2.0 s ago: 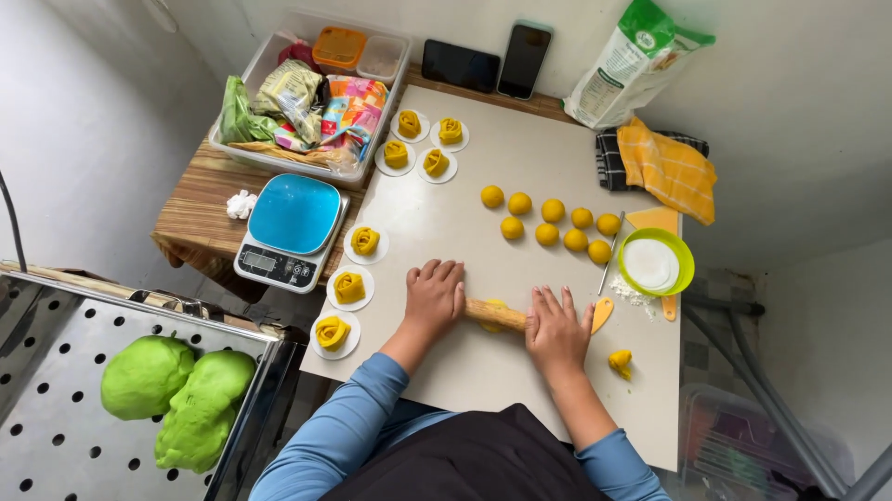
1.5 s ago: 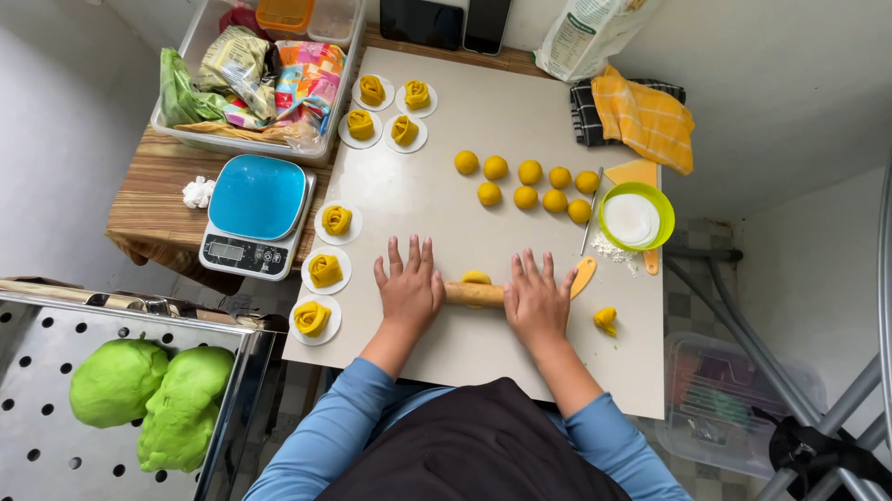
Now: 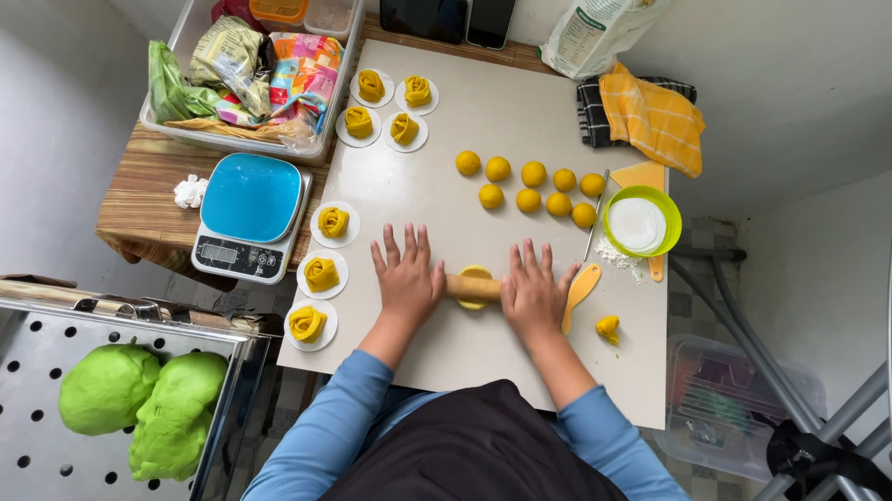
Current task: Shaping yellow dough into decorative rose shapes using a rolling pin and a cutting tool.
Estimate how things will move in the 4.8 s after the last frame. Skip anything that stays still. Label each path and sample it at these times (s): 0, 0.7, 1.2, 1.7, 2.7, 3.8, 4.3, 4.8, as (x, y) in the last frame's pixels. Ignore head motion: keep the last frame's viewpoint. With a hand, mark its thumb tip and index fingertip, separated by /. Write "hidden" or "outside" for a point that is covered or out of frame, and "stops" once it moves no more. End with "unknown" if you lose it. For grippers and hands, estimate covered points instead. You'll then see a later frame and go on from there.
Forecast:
wooden rolling pin: (472, 288) (472, 271) (465, 298) (473, 262) (519, 316) (485, 264) (477, 255) (468, 248)
flattened yellow dough piece: (474, 287) (475, 274) (473, 281) (472, 286) (473, 281) (466, 273) (471, 268) (469, 257)
left hand: (440, 263)/(425, 229) (438, 242)/(423, 204) (432, 290)/(416, 254) (442, 227)/(427, 184) (459, 256)/(462, 241) (427, 240)/(416, 210) (442, 240)/(442, 198) (443, 208)/(414, 177)
right hand: (506, 279)/(512, 248) (507, 262)/(511, 229) (495, 311)/(510, 275) (506, 245)/(515, 208) (529, 328)/(550, 308) (504, 280)/(512, 254) (485, 207)/(500, 176) (477, 208)/(492, 170)

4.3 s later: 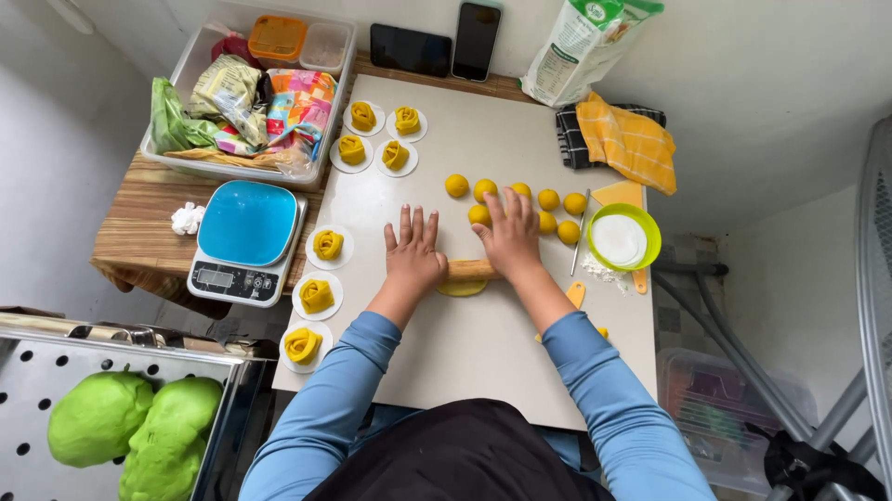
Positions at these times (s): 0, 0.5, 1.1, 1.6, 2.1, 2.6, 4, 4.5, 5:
wooden rolling pin: (468, 270) (460, 263) (459, 279) (458, 298) (459, 277) (459, 255) (462, 301) (462, 271) (460, 255)
left hand: (434, 255)/(433, 216) (435, 225)/(406, 197) (431, 266)/(420, 225) (436, 293)/(421, 257) (437, 247)/(417, 214) (433, 207)/(408, 174) (445, 296)/(421, 261) (444, 253)/(421, 217) (445, 219)/(415, 183)
right hand: (475, 224)/(488, 194) (467, 225)/(480, 189) (472, 261)/(480, 223) (476, 288)/(481, 251) (475, 245)/(494, 199) (478, 205)/(491, 163) (477, 292)/(491, 256) (483, 255)/(488, 214) (484, 220)/(496, 178)

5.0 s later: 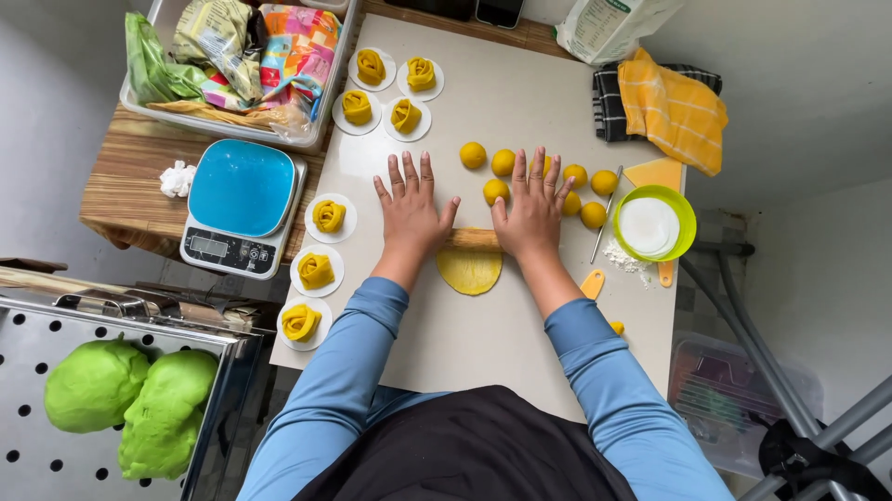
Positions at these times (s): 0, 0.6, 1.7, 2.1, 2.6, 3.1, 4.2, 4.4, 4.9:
wooden rolling pin: (471, 239) (472, 255) (480, 274) (480, 253) (479, 229) (475, 232) (462, 267) (467, 267) (468, 259)
left hand: (457, 199)/(426, 155) (458, 239)/(429, 196) (472, 249)/(443, 199) (469, 219)/(441, 170) (462, 186)/(446, 138) (448, 176)/(416, 132) (198, 343)/(189, 320) (220, 377)/(181, 346) (209, 361)/(178, 358)
right hand: (501, 201)/(518, 154) (497, 241)/(508, 198) (498, 237)/(522, 196) (501, 210)/(526, 165) (496, 182)/(525, 139) (495, 179)/(521, 136) (481, 250)/(502, 201) (488, 250)/(507, 203) (490, 230)/(514, 184)

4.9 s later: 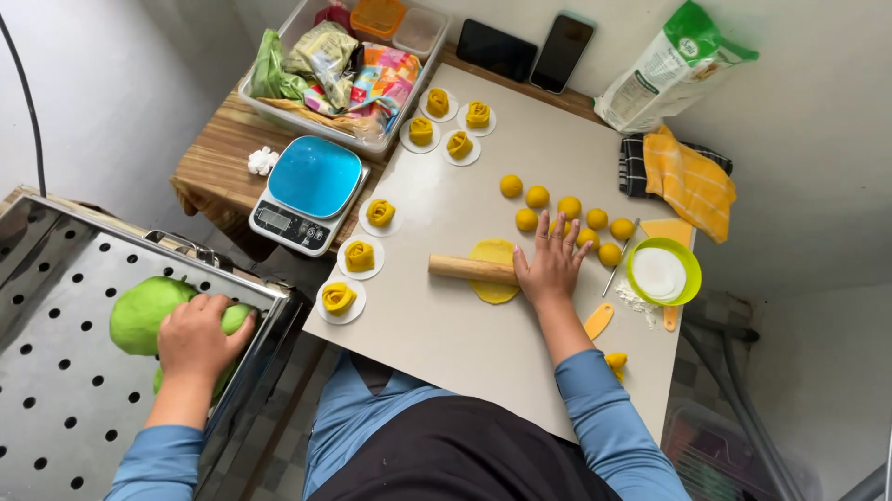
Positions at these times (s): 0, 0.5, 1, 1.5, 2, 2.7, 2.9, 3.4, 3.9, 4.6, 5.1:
wooden rolling pin: (493, 273) (491, 257) (496, 292) (501, 280) (507, 245) (499, 269) (496, 290) (586, 304) (595, 302) (596, 295) (494, 286)
left hand: (252, 316)/(227, 307) (468, 267)/(457, 236) (476, 296)/(466, 265) (489, 275)/(468, 236) (507, 213)/(479, 175) (487, 262)/(470, 228) (476, 300)/(470, 267) (491, 270)/(488, 242) (504, 255)/(506, 250) (459, 277)/(462, 260) (458, 259)/(457, 233)
right hand: (516, 250)/(544, 214) (518, 225)/(557, 186) (519, 289)/(539, 259) (515, 274)/(545, 244) (528, 217)/(562, 186) (519, 264)/(543, 233) (505, 310)/(529, 282) (569, 339)/(573, 318) (583, 333)/(581, 317) (579, 326)/(578, 312) (512, 302)/(519, 279)

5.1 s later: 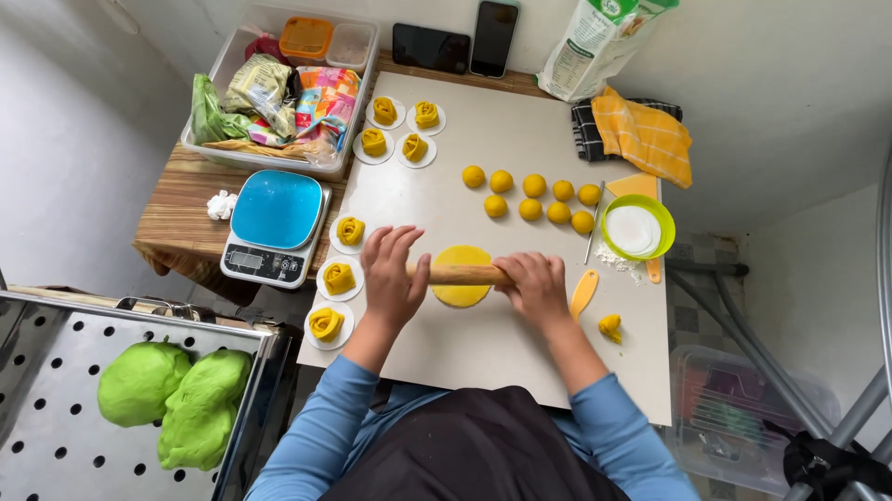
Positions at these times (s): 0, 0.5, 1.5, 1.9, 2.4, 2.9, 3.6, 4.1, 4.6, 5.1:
wooden rolling pin: (471, 276) (463, 271) (482, 285) (477, 317) (495, 323) (499, 318) (494, 350) (480, 297) (481, 271) (483, 251)
flattened yellow dough piece: (461, 276) (462, 275) (464, 275) (486, 290) (506, 303) (514, 302) (484, 278) (477, 290) (479, 287) (479, 281)
left hand: (428, 256)/(422, 232) (447, 261)/(431, 234) (484, 302)/(453, 265) (462, 289)/(436, 264) (490, 291)/(481, 264) (504, 297)/(507, 301) (492, 334)/(494, 285) (424, 285)/(411, 243) (469, 251)/(460, 217) (475, 208)/(461, 178)
right hand: (495, 288)/(496, 264) (444, 233)/(439, 207) (462, 272)/(461, 224) (499, 299)/(519, 243) (520, 334)/(541, 279) (528, 314)/(537, 274) (515, 353)/(515, 330) (497, 312)/(504, 286) (486, 271)/(500, 231) (488, 228)/(510, 189)

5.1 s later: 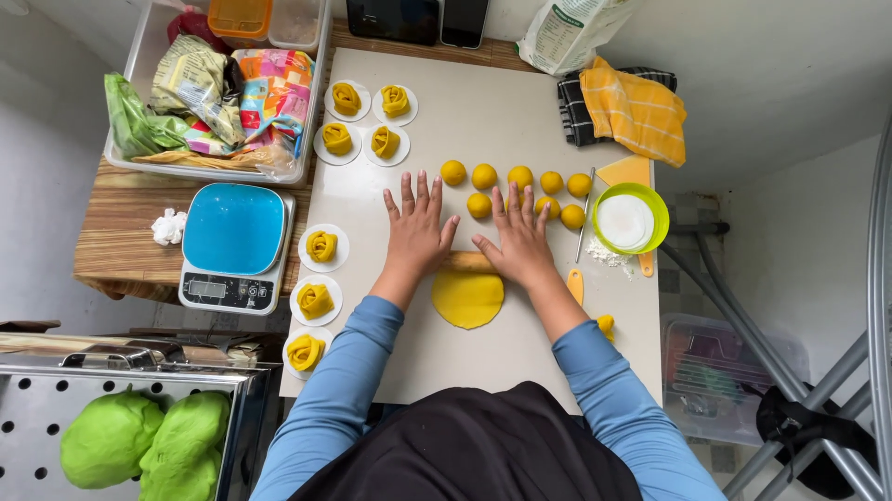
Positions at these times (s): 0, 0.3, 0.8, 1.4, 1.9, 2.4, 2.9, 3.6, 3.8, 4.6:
wooden rolling pin: (468, 260) (475, 252) (470, 231) stops
flattened yellow dough piece: (467, 294) (466, 295) (471, 295) (492, 305) (488, 305) (490, 306) (464, 293) stops
orange plastic dough scraper: (574, 289) (574, 289) (574, 289) (574, 289) (573, 309) (547, 310) (542, 320) (487, 298) stops
left hand: (458, 215)/(439, 179) (446, 212)/(446, 191) (455, 283)/(447, 261) (453, 283)/(461, 277) (490, 312)/(475, 273) (475, 296)/(473, 287) (464, 297)/(458, 263) (468, 317)/(444, 273) stops
right hand: (473, 236)/(494, 189) (505, 227)/(504, 219) (483, 280)/(490, 267) (477, 339)/(470, 325) (569, 327)/(586, 305) (554, 326)/(556, 310) (560, 337)/(551, 318) (477, 301)/(480, 293) (476, 300)/(478, 292) (475, 303)/(476, 302)

